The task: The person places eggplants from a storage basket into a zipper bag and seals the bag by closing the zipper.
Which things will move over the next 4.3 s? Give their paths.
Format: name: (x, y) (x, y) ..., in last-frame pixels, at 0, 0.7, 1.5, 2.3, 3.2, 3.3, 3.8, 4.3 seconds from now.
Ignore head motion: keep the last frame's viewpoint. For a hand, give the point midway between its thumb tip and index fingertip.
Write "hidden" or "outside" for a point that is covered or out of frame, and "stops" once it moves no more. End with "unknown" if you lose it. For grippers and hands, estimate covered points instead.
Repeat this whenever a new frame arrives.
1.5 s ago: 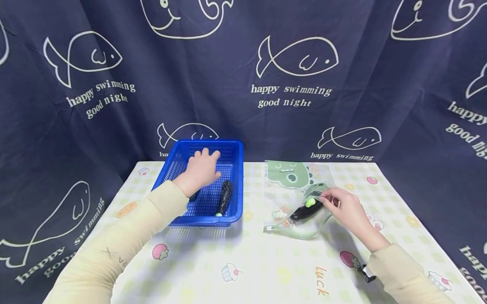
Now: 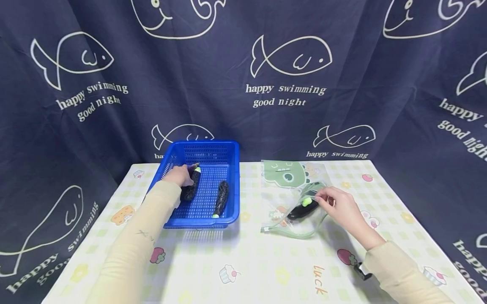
large purple eggplant: (185, 181) (187, 179) (187, 180) (186, 179) (198, 172) (198, 171) (202, 174) (207, 174)
left hand: (192, 176) (191, 178) (191, 178) (189, 178) (202, 167) (203, 167) (209, 170) (216, 170)

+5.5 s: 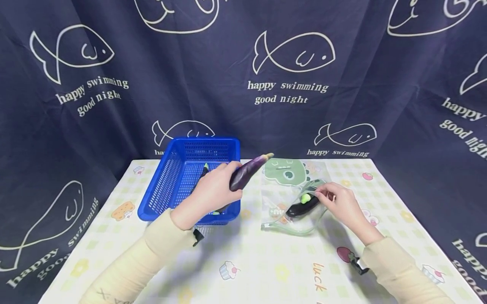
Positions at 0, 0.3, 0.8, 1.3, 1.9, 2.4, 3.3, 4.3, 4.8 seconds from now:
large purple eggplant: (240, 179) (253, 186) (270, 201) (279, 209) (288, 216) (294, 217) (303, 216) (305, 218) (304, 221)
left hand: (246, 179) (258, 188) (273, 203) (280, 212) (289, 221) (295, 225) (305, 225) (307, 226) (305, 238)

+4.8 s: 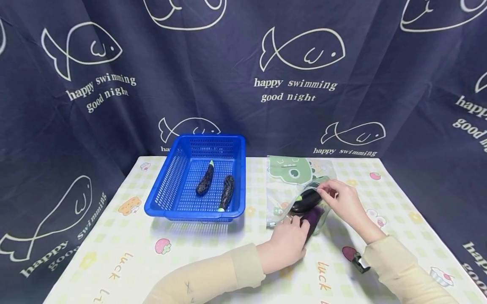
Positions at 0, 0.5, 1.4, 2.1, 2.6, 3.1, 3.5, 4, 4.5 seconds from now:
large purple eggplant: (310, 220) (311, 221) (315, 213) (317, 209) (316, 210) (316, 210) (317, 208) stops
left hand: (310, 237) (310, 240) (318, 227) (320, 222) (318, 225) (319, 226) (323, 222) (327, 214) (329, 212)

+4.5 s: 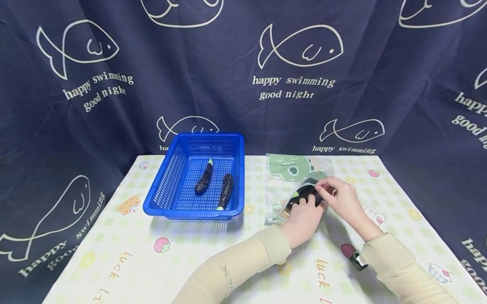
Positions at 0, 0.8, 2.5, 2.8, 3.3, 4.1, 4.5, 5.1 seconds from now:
left hand: (328, 210) (321, 220) (263, 161) (247, 151) (224, 150) (211, 166) (212, 174) (212, 172)

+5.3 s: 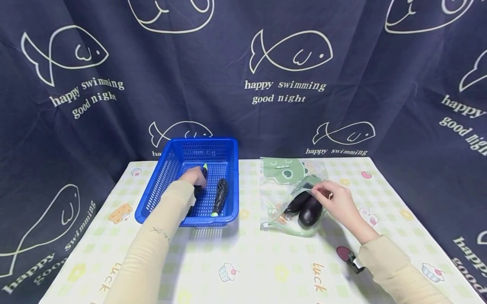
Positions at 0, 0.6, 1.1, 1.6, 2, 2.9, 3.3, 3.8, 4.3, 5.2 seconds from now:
small dark eggplant with green stem: (200, 182) (197, 177) (192, 171) (194, 167) (196, 165) (207, 168) (217, 172) (229, 180) (246, 193) (273, 214)
left hand: (205, 177) (201, 174) (197, 165) (200, 162) (204, 160) (216, 164) (225, 169) (239, 178) (255, 193) (280, 216)

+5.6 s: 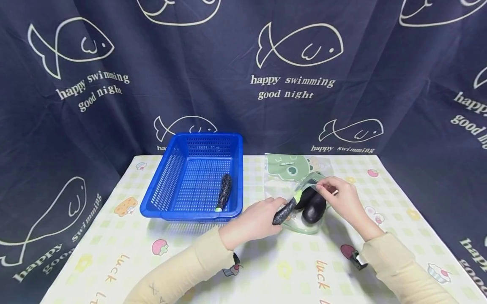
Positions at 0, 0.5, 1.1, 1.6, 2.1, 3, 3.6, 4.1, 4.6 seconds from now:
small dark eggplant with green stem: (282, 215) (294, 221) (303, 226) (309, 227) (310, 226) (306, 230) (307, 229) (312, 223) (314, 218)
left hand: (289, 217) (298, 225) (306, 230) (311, 233) (313, 231) (304, 239) (303, 240) (311, 232) (318, 226)

